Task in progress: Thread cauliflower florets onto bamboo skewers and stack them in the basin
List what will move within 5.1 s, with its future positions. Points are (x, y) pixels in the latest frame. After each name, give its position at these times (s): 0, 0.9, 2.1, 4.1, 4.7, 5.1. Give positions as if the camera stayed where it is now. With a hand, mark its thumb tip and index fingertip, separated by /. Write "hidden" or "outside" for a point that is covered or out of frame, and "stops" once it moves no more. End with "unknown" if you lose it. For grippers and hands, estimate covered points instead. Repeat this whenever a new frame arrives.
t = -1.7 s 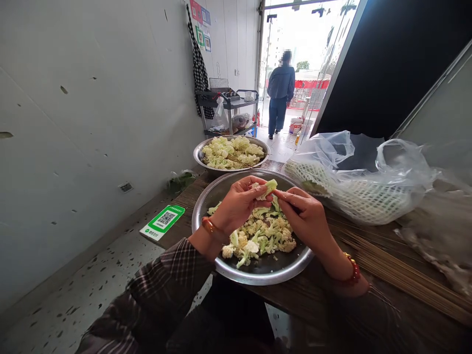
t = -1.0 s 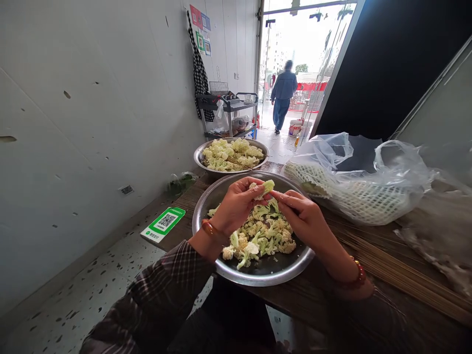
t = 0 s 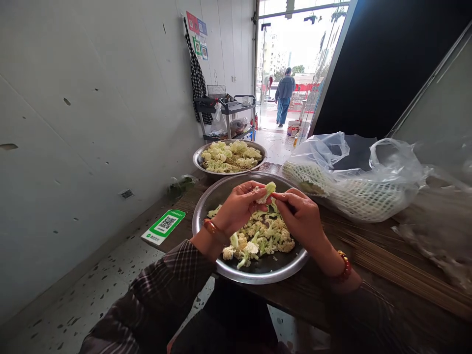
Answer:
bamboo skewer: (272, 196) (272, 199) (275, 210) (283, 259) (272, 258) (277, 256)
green-stemmed cauliflower floret: (267, 191) (266, 194) (265, 196) (269, 204) (260, 208) (266, 205)
left hand: (269, 190)/(266, 192) (269, 193)/(267, 197) (270, 193)/(263, 196) (278, 200)/(268, 204) (268, 203)/(258, 206) (274, 202)/(265, 206)
right hand: (276, 200)/(269, 200) (276, 201)/(271, 204) (280, 222)/(274, 217) unknown

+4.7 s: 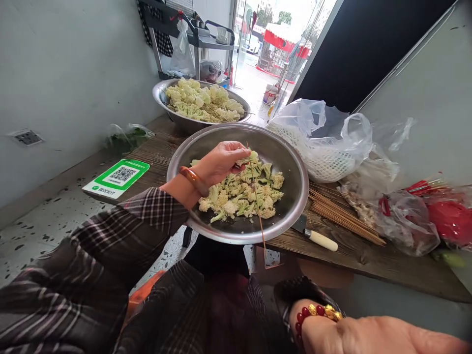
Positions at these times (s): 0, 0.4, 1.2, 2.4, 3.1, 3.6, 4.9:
bamboo skewer: (258, 205) (264, 202) (273, 174) (285, 200) (263, 173) (264, 174) (263, 177)
green-stemmed cauliflower floret: (249, 158) (257, 156) (271, 164) (278, 162) (263, 167) (261, 169) (259, 171)
left hand: (259, 153)/(246, 157) (267, 152)/(255, 157) (280, 158)/(267, 165) (250, 175)/(248, 177) (255, 137)/(247, 141) (255, 137)/(246, 142) (256, 144)/(248, 146)

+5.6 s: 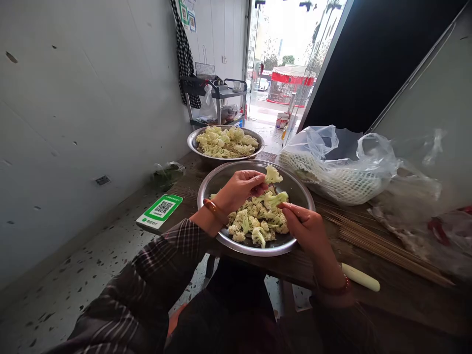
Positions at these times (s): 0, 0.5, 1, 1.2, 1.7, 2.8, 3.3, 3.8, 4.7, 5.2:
bamboo skewer: (281, 205) (279, 205) (280, 206) (280, 205) (282, 205) (284, 204) (288, 202) (296, 202) (294, 202) (283, 203)
green-stemmed cauliflower floret: (277, 199) (275, 201) (276, 201) (276, 199) (278, 198) (281, 194) (283, 197) (292, 192) (289, 192) (278, 198)
pale cauliflower floret: (273, 175) (273, 177) (274, 179) (278, 185) (282, 184) (282, 182) (289, 186) (299, 182) (297, 183) (283, 187)
slender cauliflower floret: hidden hidden hidden hidden hidden hidden hidden hidden (271, 179) (262, 171)
left hand: (270, 177)/(266, 183) (270, 180)/(266, 185) (271, 184)/(268, 190) (275, 188)/(272, 194) (277, 179)/(277, 191) (284, 182)/(268, 193) (289, 187)/(282, 197) unknown
right hand: (282, 210)/(276, 207) (282, 210)/(275, 207) (282, 209)/(275, 208) (282, 209)/(276, 209) (284, 206)/(276, 207) (286, 207)/(276, 208) (289, 205)/(280, 207) (297, 202)/(288, 201) (295, 202)/(285, 202) (285, 206)/(276, 207)

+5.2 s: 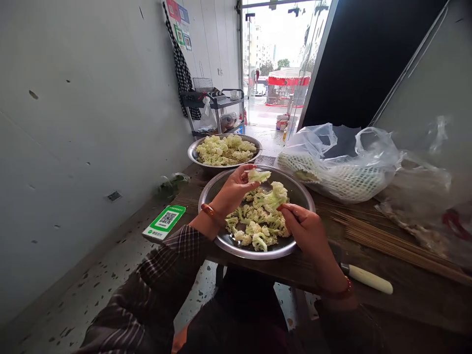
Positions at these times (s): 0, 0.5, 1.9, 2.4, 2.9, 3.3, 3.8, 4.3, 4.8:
slender cauliflower floret: (258, 176) (256, 174) (258, 178) (260, 180) (266, 184) (263, 187) (263, 187) (262, 187) (266, 187)
left hand: (262, 183)/(258, 169) (258, 179)/(255, 167) (262, 184)/(259, 178) (266, 187)/(263, 182) (271, 191)/(269, 177) (272, 186)/(271, 180) (269, 178)/(266, 179) (269, 183)/(259, 187) (276, 185)/(263, 189)

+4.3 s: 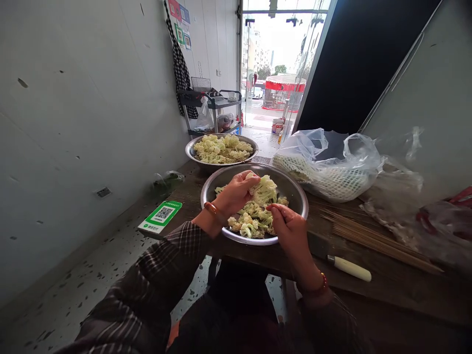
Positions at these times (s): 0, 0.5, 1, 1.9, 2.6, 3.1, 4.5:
bamboo skewer: (269, 206) (272, 206) (274, 205) (293, 198) (293, 198) (283, 202) (275, 205)
green-stemmed cauliflower floret: (263, 199) (267, 199) (270, 199) (290, 191) (290, 192) (277, 197) (270, 202)
pale cauliflower floret: (269, 191) (273, 191) (276, 191) (297, 183) (298, 184) (283, 189) (274, 193)
slender cauliflower floret: (259, 183) (263, 182) (266, 184) (285, 179) (286, 179) (271, 185) (262, 190)
left hand: (265, 179)/(255, 182) (271, 181)/(260, 184) (277, 183)/(265, 186) unknown
right hand: (272, 208)/(264, 210) (274, 207)/(266, 211) (275, 206)/(267, 209) (296, 200)/(287, 203) (295, 200)/(287, 203) (284, 204)/(278, 210) (277, 207)/(271, 213)

